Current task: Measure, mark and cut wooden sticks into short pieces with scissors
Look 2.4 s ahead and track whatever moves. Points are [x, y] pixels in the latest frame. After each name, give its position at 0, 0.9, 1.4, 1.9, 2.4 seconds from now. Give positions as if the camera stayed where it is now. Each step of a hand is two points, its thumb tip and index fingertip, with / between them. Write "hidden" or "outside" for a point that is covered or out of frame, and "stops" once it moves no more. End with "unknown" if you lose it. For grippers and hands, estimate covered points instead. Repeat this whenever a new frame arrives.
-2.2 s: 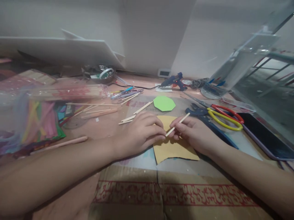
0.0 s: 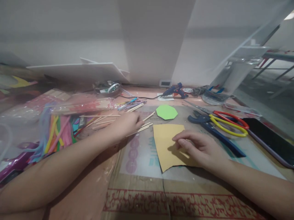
short wooden stick: [147, 119] [186, 141] [181, 144] [181, 137] [180, 139]
left hand: [142, 120]/[138, 124] [168, 162]/[167, 143] stops
right hand: [178, 140]/[174, 142] [190, 121]/[187, 133] [176, 146]/[174, 152] stops

